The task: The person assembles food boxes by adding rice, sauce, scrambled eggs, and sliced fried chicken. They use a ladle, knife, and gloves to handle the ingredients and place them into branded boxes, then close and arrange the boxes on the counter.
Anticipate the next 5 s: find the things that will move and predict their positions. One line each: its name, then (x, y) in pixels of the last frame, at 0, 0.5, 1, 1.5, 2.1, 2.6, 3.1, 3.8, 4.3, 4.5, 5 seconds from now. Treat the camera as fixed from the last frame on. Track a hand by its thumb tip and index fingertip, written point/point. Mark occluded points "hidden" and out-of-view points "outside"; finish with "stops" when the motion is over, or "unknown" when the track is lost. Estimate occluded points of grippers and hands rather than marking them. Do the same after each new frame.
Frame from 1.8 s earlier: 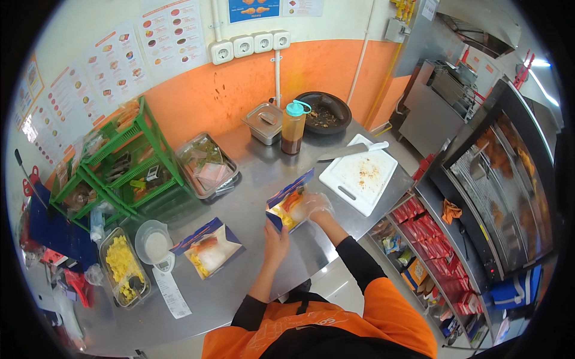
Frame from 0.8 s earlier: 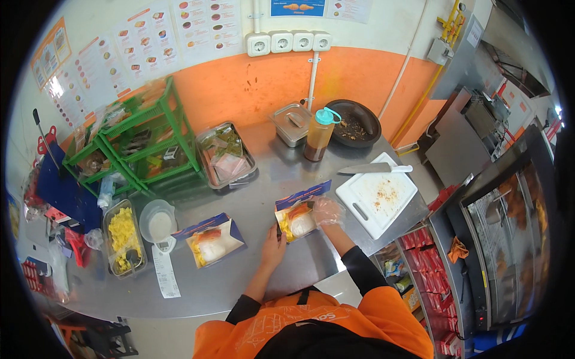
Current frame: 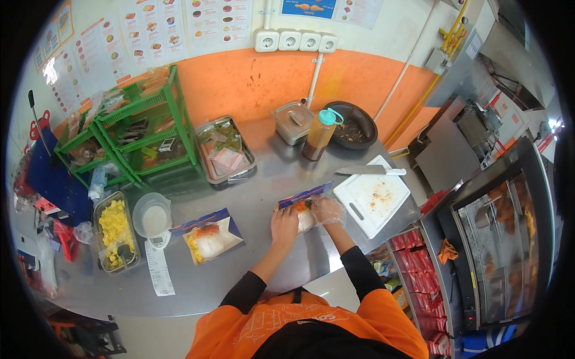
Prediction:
blue cardboard meal box with rice: (304, 212) (301, 213) (293, 212) (290, 208) (303, 208) stops
smaller fried chicken cutlet: hidden hidden hidden hidden hidden hidden hidden (521, 201) (485, 187) (403, 192) (390, 197)
sliding glass door of food warmer: (490, 220) (490, 220) (490, 220) (490, 220) (490, 220) (492, 223) (501, 284) (509, 286) stops
left hand: (298, 217)/(295, 213) (295, 217)/(294, 211) (273, 208)/(277, 197) (269, 199)/(276, 191) (294, 223)/(286, 209) (403, 211)/(400, 196) (405, 207)/(403, 192) (410, 205)/(412, 193) (389, 194)/(386, 180) (375, 195)/(372, 183) (365, 202)/(362, 190)
right hand: (314, 205)/(316, 201) (308, 207)/(311, 204) (306, 206)/(307, 201) (288, 215)/(287, 208) (457, 199)/(459, 198) (487, 205)/(491, 201) (496, 253)/(503, 248) (521, 200)/(524, 202) (486, 199)/(492, 195) (410, 199)/(412, 193) (425, 196)/(431, 181)

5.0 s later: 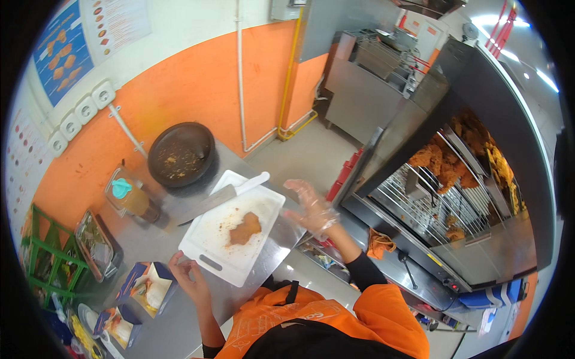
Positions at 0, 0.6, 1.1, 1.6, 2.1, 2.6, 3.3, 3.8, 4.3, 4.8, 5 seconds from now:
white-handled knife: (223, 196) (223, 196) (223, 196) (223, 196) (223, 196) (223, 196) (223, 196) (223, 196) (232, 211) (241, 230) (248, 236)
larger fried chicken cutlet: hidden hidden (469, 139) (475, 143) (403, 166) (220, 217) (221, 231) stops
left hand: (194, 265)/(182, 254) (230, 232)/(223, 219) (230, 237)/(225, 226) (232, 235)/(229, 225) (207, 244)/(200, 231) (196, 271)/(187, 264) (208, 266)/(198, 261) (212, 260)/(201, 254) (184, 227)/(176, 220) (193, 208)/(190, 202) (195, 210)/(189, 204)
right hand: (287, 212)/(289, 187) (470, 144)/(481, 139) (469, 148)/(481, 139) (478, 155)/(489, 147) (392, 185)/(411, 174) (225, 232)/(215, 220) (229, 245)/(217, 223) (235, 215)/(225, 198) (252, 204)/(265, 203) (256, 223)/(277, 225) (264, 230)/(279, 227)

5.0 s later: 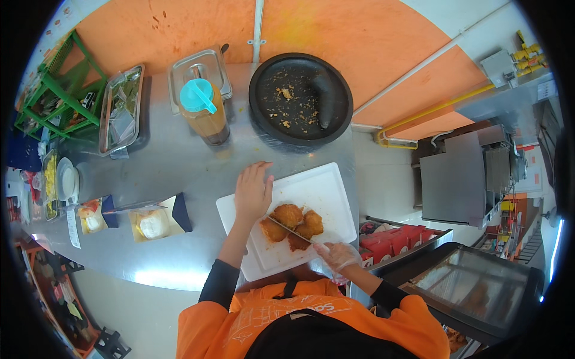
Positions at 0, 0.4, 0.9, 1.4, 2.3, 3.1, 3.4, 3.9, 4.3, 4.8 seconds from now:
white-handled knife: (293, 232) (295, 226) (299, 223) (307, 216) (305, 219) (289, 235) (290, 236) (294, 225) (281, 246) (279, 240)
left hand: (271, 178)/(270, 165) (275, 174)/(273, 161) (277, 171)/(273, 156) (289, 162)/(287, 148) (282, 167)/(278, 154) (264, 184)/(261, 172) (265, 180)/(262, 169) (265, 188)/(269, 178) (262, 183)/(262, 175) (260, 185)/(258, 176)
right hand: (314, 247)/(324, 247) (316, 240)/(325, 246) (318, 238)/(329, 241) (326, 230)/(334, 239) (324, 228)/(333, 237) (310, 244)/(323, 255) (311, 249)/(319, 258) (315, 249)/(313, 262) (297, 250)/(306, 261) (296, 249)/(305, 261)

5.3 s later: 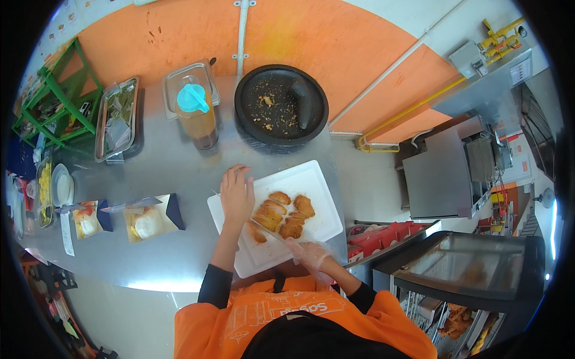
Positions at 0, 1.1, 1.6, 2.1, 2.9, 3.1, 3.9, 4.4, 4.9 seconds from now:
white-handled knife: (270, 233) (304, 203) (277, 108) (281, 122) stops
smaller fried chicken cutlet: (297, 217) (297, 217) (297, 217) (295, 219) (322, 305) outside (155, 216) (167, 214) (174, 206)
left hand: (251, 178)/(250, 169) (297, 162)/(297, 154) (244, 257)/(243, 245) (219, 281)/(216, 271) (202, 284)/(202, 278) (170, 283)/(170, 277) (136, 229)/(133, 216) stops
right hand: (289, 244)/(296, 256) (320, 210)/(328, 223) (287, 133)/(298, 131) (277, 239)/(294, 196) (300, 305)/(301, 293) outside (153, 220)/(158, 207) (164, 214)/(175, 199) (169, 207)/(178, 194)

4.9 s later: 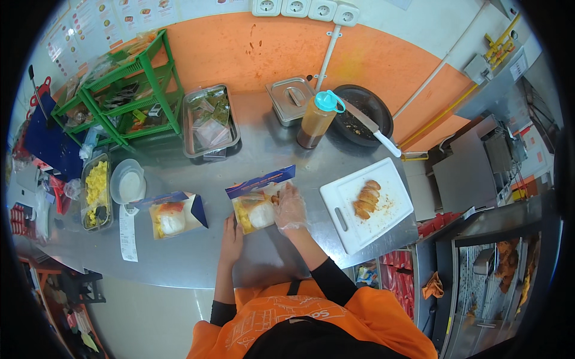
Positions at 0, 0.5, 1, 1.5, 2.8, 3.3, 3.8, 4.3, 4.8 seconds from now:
larger fried chicken cutlet: (367, 199) (363, 197) (364, 198) (369, 198) (186, 215) (192, 214) (191, 210) (189, 216) (189, 216)
left hand: (239, 224)/(234, 214) (237, 232)/(225, 219) (239, 277)/(222, 271) (247, 279)/(232, 272) (166, 235)/(161, 221) (165, 236)/(162, 222) (167, 235)/(163, 221) (148, 237)/(141, 225) (204, 252)/(194, 238)
right hand: (274, 200)/(283, 188) (356, 218)/(367, 176) (356, 200)/(357, 189) (362, 204)/(365, 176) (179, 222)/(195, 208) (193, 220)/(205, 203) (191, 222)/(198, 203) (269, 238)/(289, 221) (475, 315)/(475, 325)

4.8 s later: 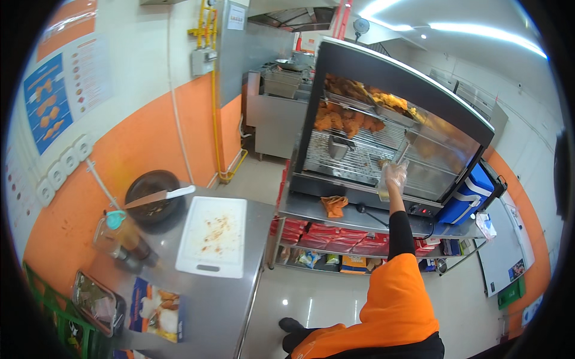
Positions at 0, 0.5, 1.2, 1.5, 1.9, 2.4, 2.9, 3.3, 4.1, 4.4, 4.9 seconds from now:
sliding glass door of food warmer: (429, 162) (435, 157) (379, 128) (362, 142) (362, 142) hidden hidden hidden hidden hidden hidden
left hand: outside (214, 348)/(197, 346) (225, 357)/(210, 356) (244, 348)/(225, 350) (259, 312)/(222, 319) unknown
right hand: (391, 167)/(405, 167) (390, 163)/(397, 162) (323, 154)/(336, 139) (310, 145)/(328, 136) (205, 279)/(206, 263) unknown

